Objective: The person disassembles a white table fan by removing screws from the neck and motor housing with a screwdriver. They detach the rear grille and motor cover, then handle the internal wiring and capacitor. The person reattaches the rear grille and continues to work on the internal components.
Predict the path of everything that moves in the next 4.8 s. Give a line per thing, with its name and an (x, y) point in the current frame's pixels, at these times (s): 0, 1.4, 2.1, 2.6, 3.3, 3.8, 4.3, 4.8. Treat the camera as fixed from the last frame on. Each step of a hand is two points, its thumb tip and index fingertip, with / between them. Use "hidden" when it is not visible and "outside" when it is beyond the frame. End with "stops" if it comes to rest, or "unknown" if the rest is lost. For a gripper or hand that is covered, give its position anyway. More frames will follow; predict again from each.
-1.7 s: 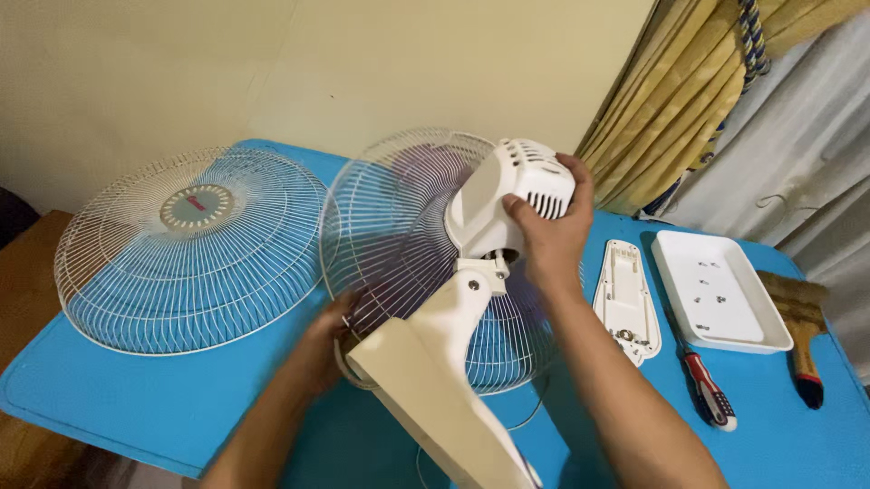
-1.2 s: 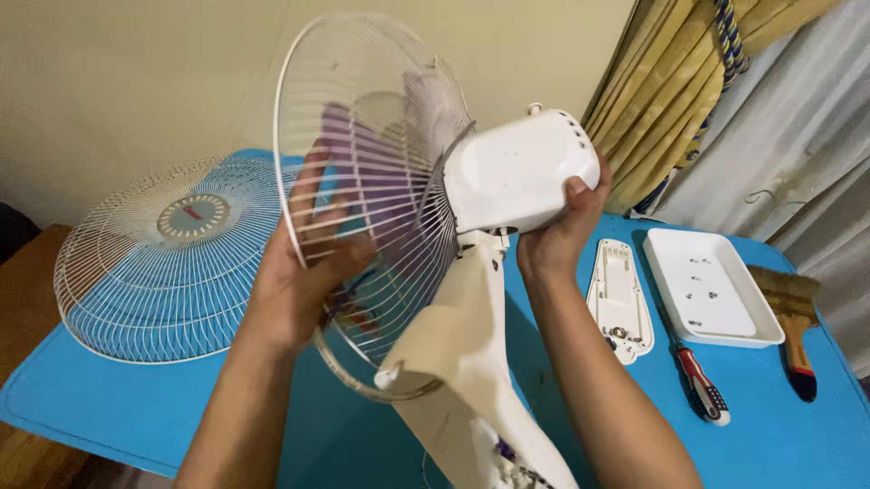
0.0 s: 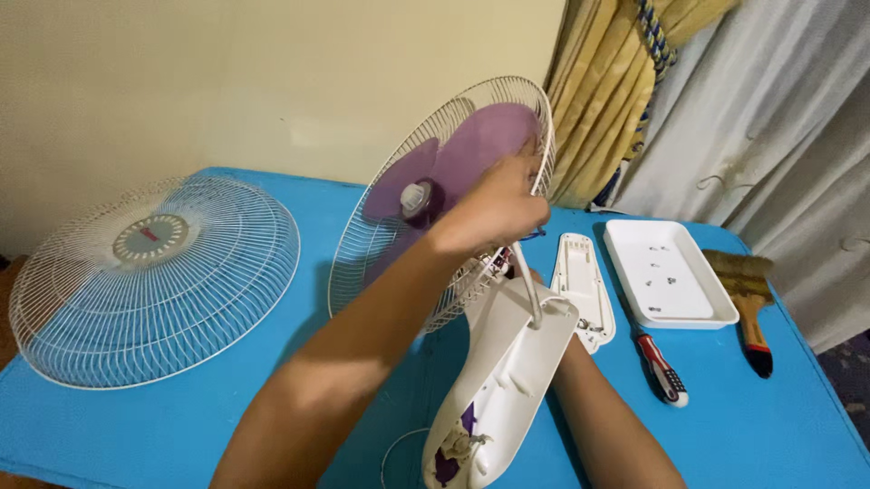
white table fan with purple blades: (469, 258) (461, 251) (448, 227) stops
left hand: (538, 209)/(550, 176) (346, 255)/(330, 235) (347, 306)/(341, 265) (454, 331)/(459, 288) (442, 320)/(452, 288) (435, 310)/(442, 286) (433, 314)/(440, 286) (428, 319)/(438, 294)
right hand: (518, 273)/(504, 265) (548, 186)/(535, 166) (523, 125)/(506, 124) (532, 135)/(540, 168) (560, 243)/(543, 258) (546, 273)/(558, 252) (518, 275)/(556, 216) (521, 291)/(536, 254)

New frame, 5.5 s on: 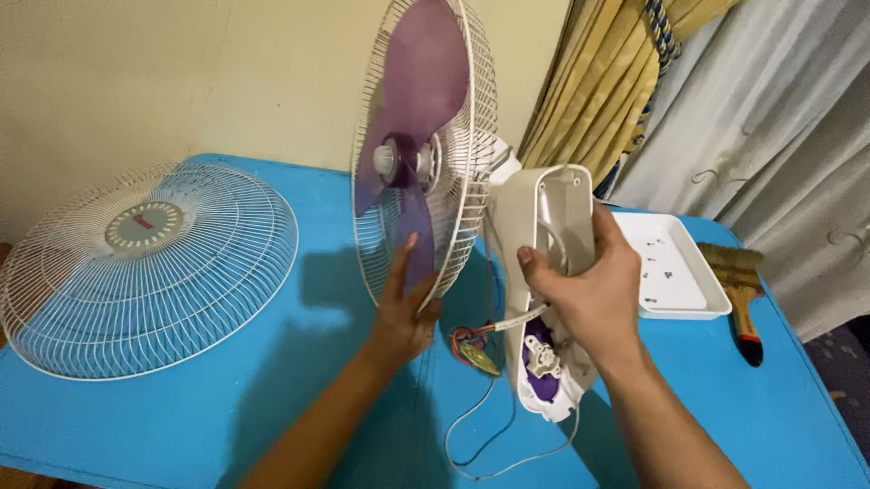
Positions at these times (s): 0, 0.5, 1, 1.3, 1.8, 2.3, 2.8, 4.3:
white table fan with purple blades: (469, 204) (474, 182) (457, 184) (422, 193) (410, 237) (404, 259) (407, 265) (439, 256)
left hand: (441, 296)/(442, 269) (453, 284)/(445, 237) (364, 213)/(289, 136) (312, 84)/(292, 75) (256, 250)/(232, 171) (289, 260)/(299, 246) (318, 279)/(269, 272) (509, 299)/(503, 242)
right hand: (527, 257)/(558, 210) (502, 237)/(567, 152) (481, 246)/(546, 146) (447, 276)/(492, 163) (485, 259)/(525, 189) (440, 315)/(482, 237) (442, 331)/(471, 241) (600, 306)/(597, 281)

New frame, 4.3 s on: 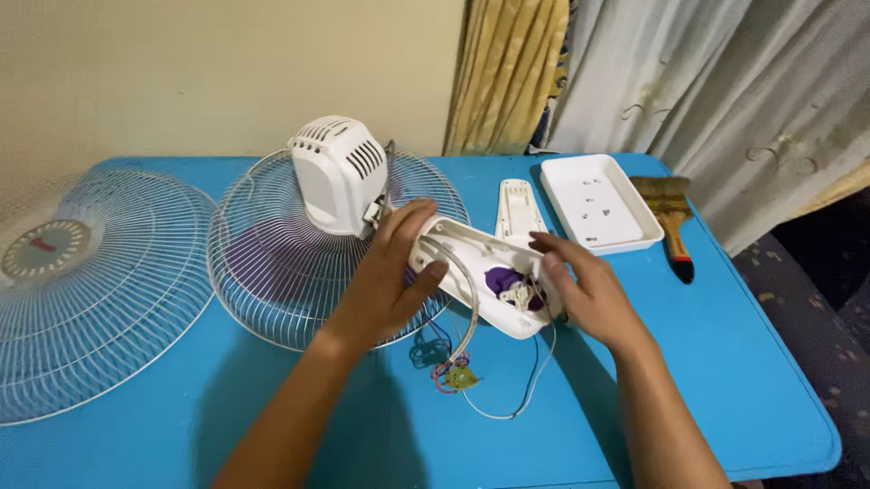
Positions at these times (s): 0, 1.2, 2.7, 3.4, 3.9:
white table fan with purple blades: (367, 238) (339, 241) (385, 223) (378, 223) (378, 218)
left hand: (441, 269)/(428, 212) (439, 256)/(419, 191) (436, 322)/(386, 237) (443, 285)/(399, 226) (439, 273)/(396, 219)
right hand: (537, 260)/(534, 236) (519, 241)/(513, 241) (553, 245)/(560, 247) (580, 257)/(580, 256) (586, 259)/(590, 258)

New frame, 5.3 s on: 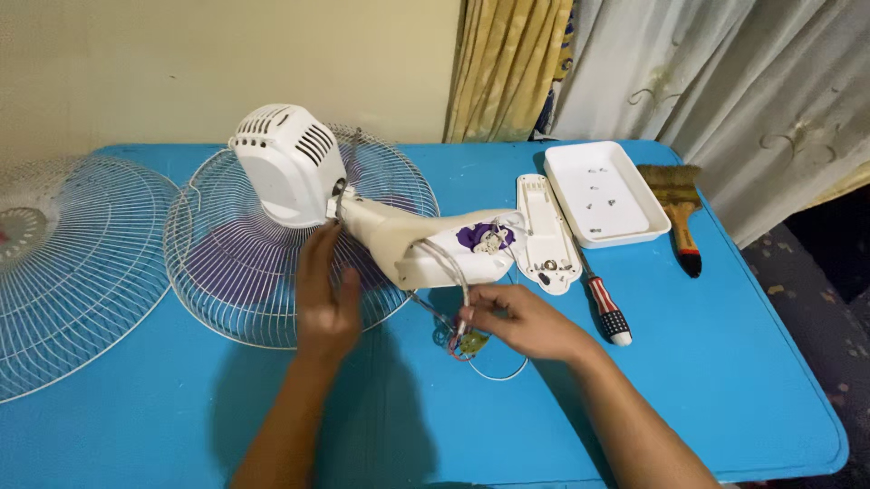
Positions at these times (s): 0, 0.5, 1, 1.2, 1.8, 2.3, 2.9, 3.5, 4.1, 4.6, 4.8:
small yellow-green switch board with wires: (469, 342) (443, 359) (475, 363) (480, 360) (440, 387) (508, 324) (509, 241) (498, 309) (512, 299) (501, 286) (491, 284)
left hand: (356, 265)/(334, 223) (338, 237)/(363, 245) (513, 247)/(510, 230) (506, 237)/(512, 203) (410, 287)/(413, 244) (379, 254)/(382, 217) (394, 311)/(394, 289) (388, 278)/(384, 263) (393, 286)/(385, 249) (465, 310)/(467, 289) (455, 299)/(460, 283)
right hand: (467, 318)/(467, 326) (458, 307)/(456, 324) (477, 302)/(464, 316) (480, 299)/(473, 310) (482, 291)/(467, 282) (475, 300)/(474, 296) (489, 243)/(482, 236) (503, 283)/(489, 266) (513, 279)/(489, 250) (493, 282)/(471, 247) (490, 285)/(467, 253)

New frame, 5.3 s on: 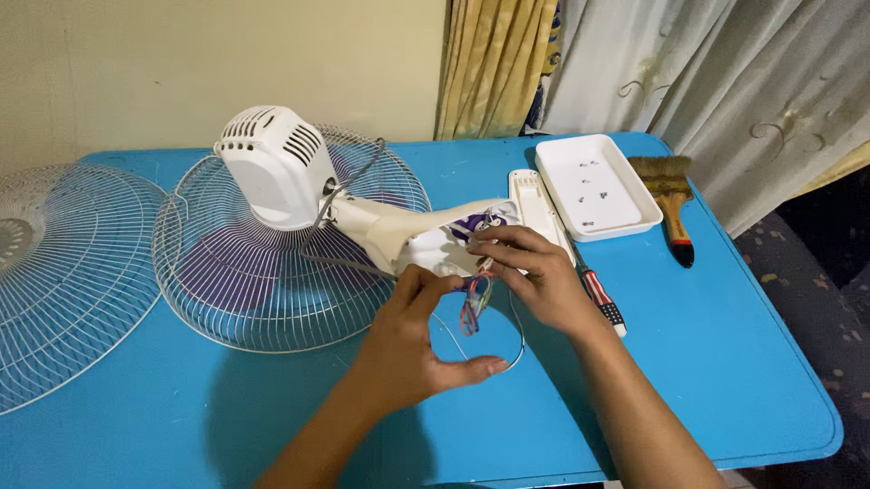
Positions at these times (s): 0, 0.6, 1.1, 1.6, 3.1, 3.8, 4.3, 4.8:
small yellow-green switch board with wires: (474, 302) (485, 290) (492, 276) (492, 278) (491, 274) (492, 277) stops
left hand: (495, 365)/(461, 285) (463, 283)/(468, 301) (473, 271)/(476, 298) (471, 270)/(476, 299) (472, 268)/(473, 298) (471, 267)/(472, 299) (472, 270)/(475, 300) (457, 272)/(476, 268)
right hand: (489, 270)/(474, 249) (521, 269)/(510, 254) (520, 299)/(511, 292) (516, 281)/(507, 280) (514, 280)/(502, 287) (515, 279)/(503, 293) (509, 282)/(499, 288) (516, 276)/(507, 285)

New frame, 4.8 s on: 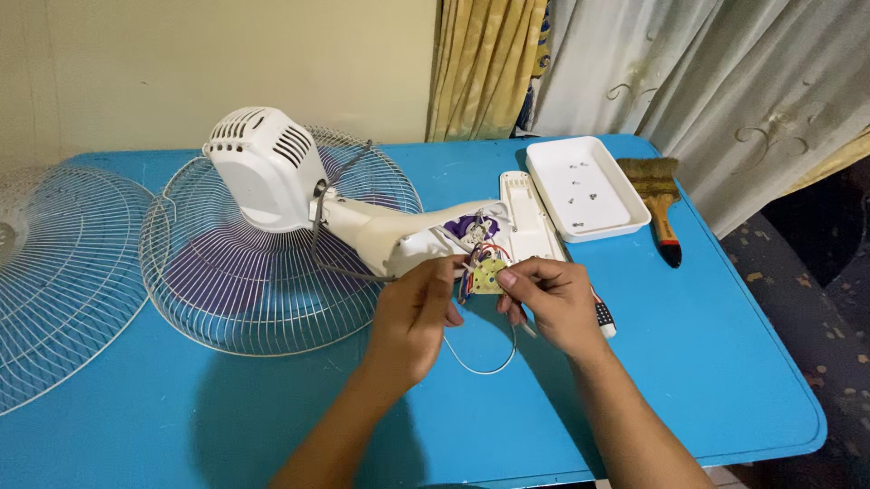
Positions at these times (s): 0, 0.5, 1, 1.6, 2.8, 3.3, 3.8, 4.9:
left hand: (446, 271)/(466, 266) (477, 298)/(463, 273) (469, 293)/(481, 282) (468, 299)/(466, 278) (475, 289)/(473, 264) (462, 280)/(466, 246) (484, 312)/(470, 252) (472, 287)/(460, 240)
right hand: (505, 274)/(497, 283) (510, 281)/(500, 285) (510, 286)/(501, 293) (510, 284)/(505, 294) (511, 283)/(516, 294) (517, 273)/(510, 285) (517, 275)/(510, 290) (518, 278)/(507, 274)

